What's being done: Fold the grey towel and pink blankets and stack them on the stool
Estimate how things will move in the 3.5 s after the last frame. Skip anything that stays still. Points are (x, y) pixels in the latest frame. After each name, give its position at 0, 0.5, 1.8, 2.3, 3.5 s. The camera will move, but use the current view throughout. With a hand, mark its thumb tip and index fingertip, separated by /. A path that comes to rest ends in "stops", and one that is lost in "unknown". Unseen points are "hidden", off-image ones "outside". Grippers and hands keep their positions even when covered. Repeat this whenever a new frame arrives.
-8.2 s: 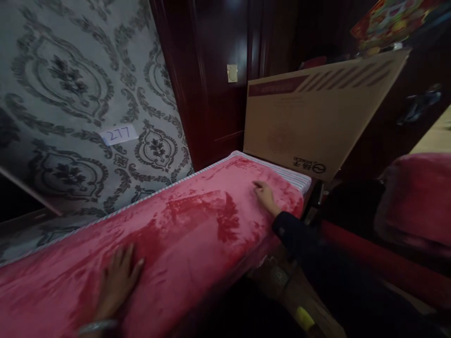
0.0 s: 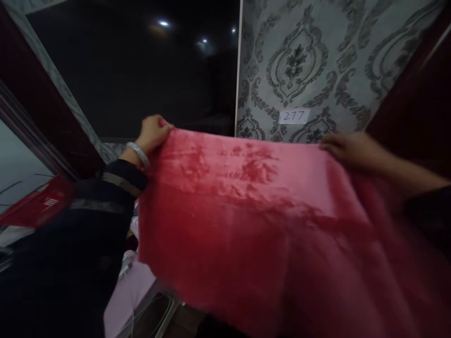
pink plush blanket: (317, 230) (278, 223) (293, 227) (298, 233) (291, 219)
left hand: (171, 128)/(168, 130) (191, 163)/(190, 164) (180, 214)/(175, 216) (174, 208)/(168, 212) (181, 201)/(176, 204)
right hand: (321, 149)/(317, 150) (280, 175)/(280, 179) (289, 264)/(281, 250) (285, 262)/(279, 256) (296, 233)/(288, 228)

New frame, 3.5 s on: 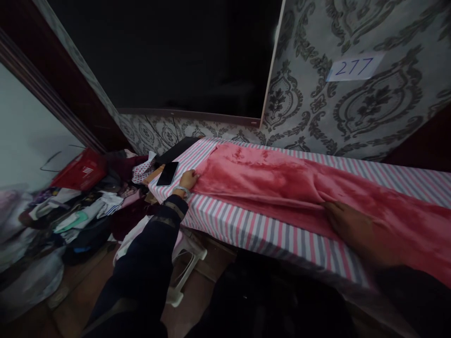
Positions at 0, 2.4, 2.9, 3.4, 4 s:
pink plush blanket: (324, 197) (304, 191) (346, 193) (396, 207) (314, 185)
right hand: (326, 212)/(315, 206) outside unknown

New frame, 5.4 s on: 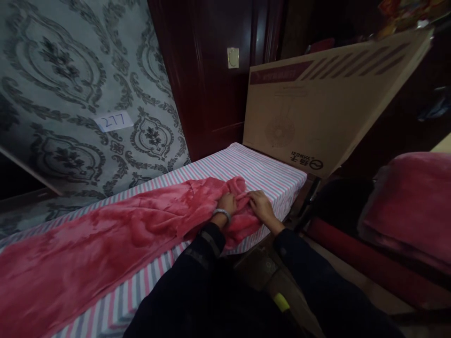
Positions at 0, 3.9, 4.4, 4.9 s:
pink plush blanket: (137, 230) (161, 208) (174, 205) (210, 195)
left hand: (236, 200)/(238, 200) (164, 235)/(176, 225) unknown
right hand: (250, 200)/(243, 199) (283, 161)/(283, 162) (284, 166)/(282, 167) (282, 166)/(283, 165)

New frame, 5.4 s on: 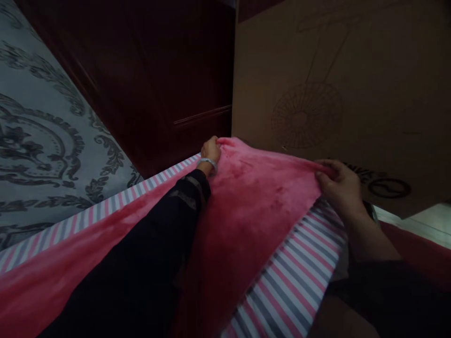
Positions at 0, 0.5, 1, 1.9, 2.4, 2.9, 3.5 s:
pink plush blanket: (201, 253) (199, 251) (179, 264) (197, 249) (182, 259) (137, 293) outside
left hand: (219, 146)/(220, 145) (218, 154)/(214, 150) (200, 161)/(198, 163) (214, 152)/(213, 152) (209, 158)/(203, 153) (168, 175)/(166, 177) (133, 208)/(131, 208)
right hand: (315, 177)/(310, 167) (300, 181)/(298, 176) (299, 180)/(297, 174) (299, 174)/(303, 182) (298, 177)/(304, 184) (298, 178)/(303, 183) (301, 180)/(306, 185)

